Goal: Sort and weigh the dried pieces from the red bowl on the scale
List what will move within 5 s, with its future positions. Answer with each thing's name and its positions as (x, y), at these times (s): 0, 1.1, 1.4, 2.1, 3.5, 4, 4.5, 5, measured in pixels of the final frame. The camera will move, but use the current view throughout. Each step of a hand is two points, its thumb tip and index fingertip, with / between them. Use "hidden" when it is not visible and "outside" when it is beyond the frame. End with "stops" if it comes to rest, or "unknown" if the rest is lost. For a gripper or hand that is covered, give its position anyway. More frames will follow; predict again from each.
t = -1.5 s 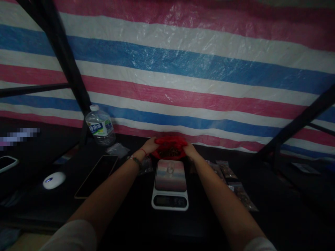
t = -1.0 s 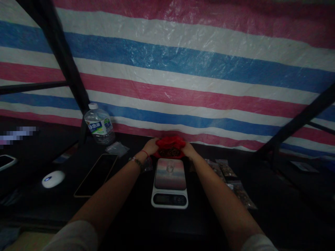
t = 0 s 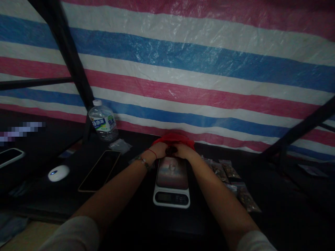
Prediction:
small clear cup: (172, 166) (171, 148) (170, 148) (167, 143) (168, 146) (167, 143) (168, 144) (169, 146)
left hand: (168, 153)/(168, 155) (172, 151)/(174, 146) (173, 151)/(173, 147) (169, 147)/(170, 140) (172, 150)/(173, 145) (169, 147)/(170, 140) (170, 147)/(170, 142) (171, 150)/(172, 144)
right hand: (174, 154)/(170, 149) (179, 145)/(175, 144) (175, 146)/(170, 144) (179, 145)/(172, 146) (171, 143)/(169, 142) (178, 143)/(172, 143) (178, 151)/(175, 151) (173, 144)/(168, 141)

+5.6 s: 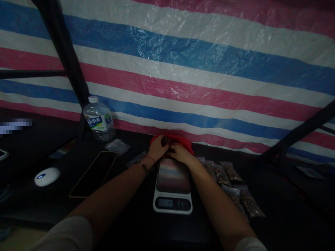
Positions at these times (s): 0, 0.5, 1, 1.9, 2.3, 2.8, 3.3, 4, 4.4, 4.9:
small clear cup: (165, 142) (165, 142) (168, 144) stops
left hand: (168, 143)/(168, 139) (168, 144)/(168, 140) (170, 147)/(169, 142) (169, 149)/(169, 144) (172, 150)/(173, 145) (172, 151)/(174, 146) (171, 150)/(172, 144) (171, 149)/(173, 142) (171, 149)/(173, 142) (172, 149)/(172, 140)

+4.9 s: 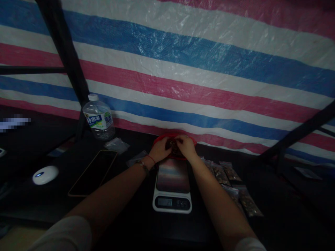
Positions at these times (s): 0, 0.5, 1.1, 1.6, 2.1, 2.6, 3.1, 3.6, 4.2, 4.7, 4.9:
small clear cup: (169, 144) (169, 147) (169, 146) (174, 149) (177, 174) (178, 174) (178, 174) (178, 174) (179, 173) (181, 161) (181, 158)
small clear zip bag: hidden hidden hidden hidden hidden (148, 160) (159, 154) (175, 156) (163, 153) (168, 160) (168, 160)
left hand: (171, 148)/(172, 139) (171, 149)/(174, 141) (171, 149)/(175, 140) (176, 155)/(181, 142) (173, 180)/(182, 161) (152, 171)/(152, 155) (164, 163)/(166, 146) (180, 167)/(184, 148) (167, 161)/(168, 147) (172, 168)/(173, 152) (175, 170)/(174, 153)
right hand: (178, 141)/(174, 140) (177, 142)/(172, 140) (175, 142)/(171, 142) (189, 137)/(184, 136) (195, 152)/(190, 150) (192, 154)/(188, 152) (191, 152)/(186, 149) (176, 159)/(172, 154) (179, 183)/(175, 167) (179, 167)/(178, 153) (177, 164)/(180, 153)

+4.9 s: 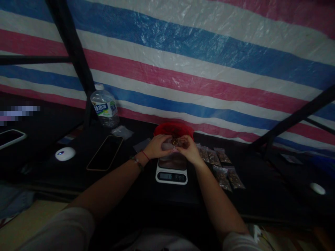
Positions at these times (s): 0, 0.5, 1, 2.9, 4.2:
small clear cup: (179, 142) (177, 142) (179, 146) (175, 150) (170, 134)
small clear zip bag: (168, 145) (170, 146) (161, 140) (155, 149) (155, 149)
left hand: (174, 152)/(173, 138) (174, 152)/(175, 137) (163, 146)/(166, 136) (171, 143)/(170, 142) (169, 137)/(170, 137)
right hand: (176, 147)/(179, 138) (175, 145)/(174, 136) (179, 150)/(176, 140) (174, 143)/(172, 138) (177, 135)/(173, 134)

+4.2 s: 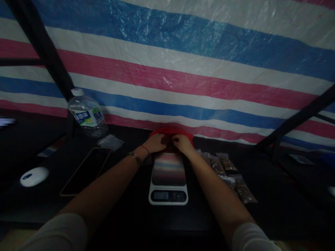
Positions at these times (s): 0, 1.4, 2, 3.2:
right hand: (174, 141)/(170, 140) (168, 149)/(167, 143) (173, 146)/(169, 145) (172, 139)/(166, 138)

